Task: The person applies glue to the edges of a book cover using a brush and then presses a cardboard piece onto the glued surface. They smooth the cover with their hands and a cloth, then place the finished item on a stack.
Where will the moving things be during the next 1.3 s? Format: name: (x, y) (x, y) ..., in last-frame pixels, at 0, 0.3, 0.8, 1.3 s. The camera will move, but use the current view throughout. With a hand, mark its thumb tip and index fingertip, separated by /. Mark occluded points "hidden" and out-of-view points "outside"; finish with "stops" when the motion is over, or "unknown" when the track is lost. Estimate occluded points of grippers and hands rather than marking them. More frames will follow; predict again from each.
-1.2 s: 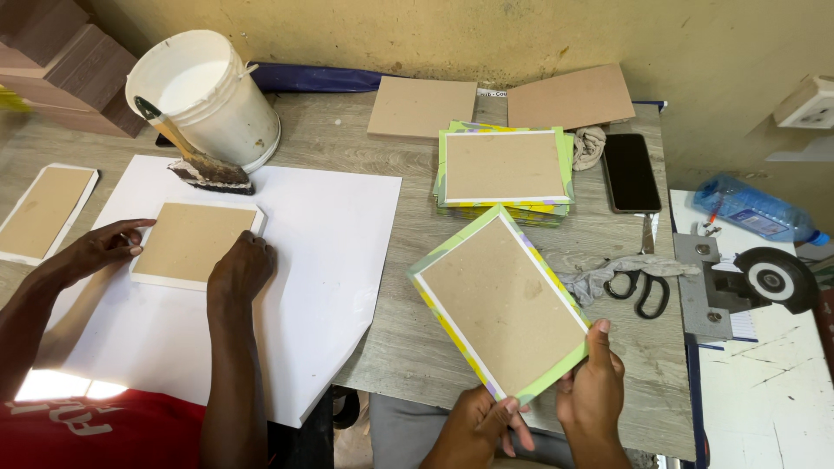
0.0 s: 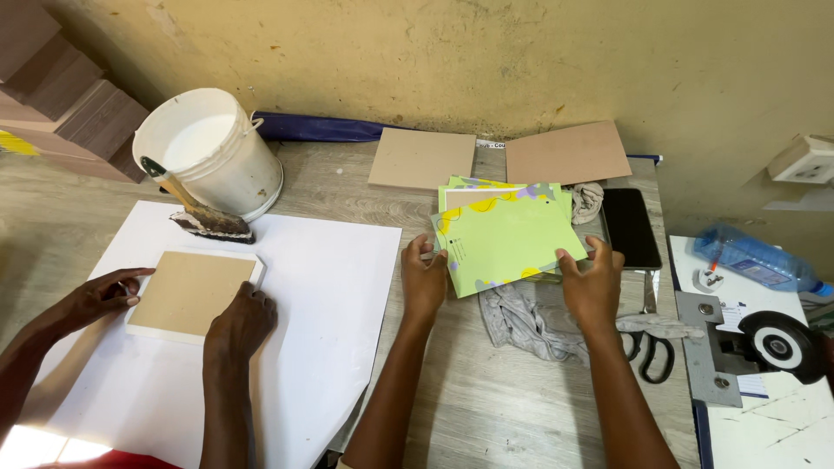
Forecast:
green patterned book covers with cardboard backing: (508, 240) (503, 270) (492, 362) (486, 375)
left hand: (442, 253)/(425, 239) (439, 281)/(416, 261) (437, 361)/(429, 331) (431, 368)/(430, 368)
right hand: (557, 255)/(586, 242) (559, 287)/(572, 285) (534, 378)/(548, 335) (536, 378)/(535, 368)

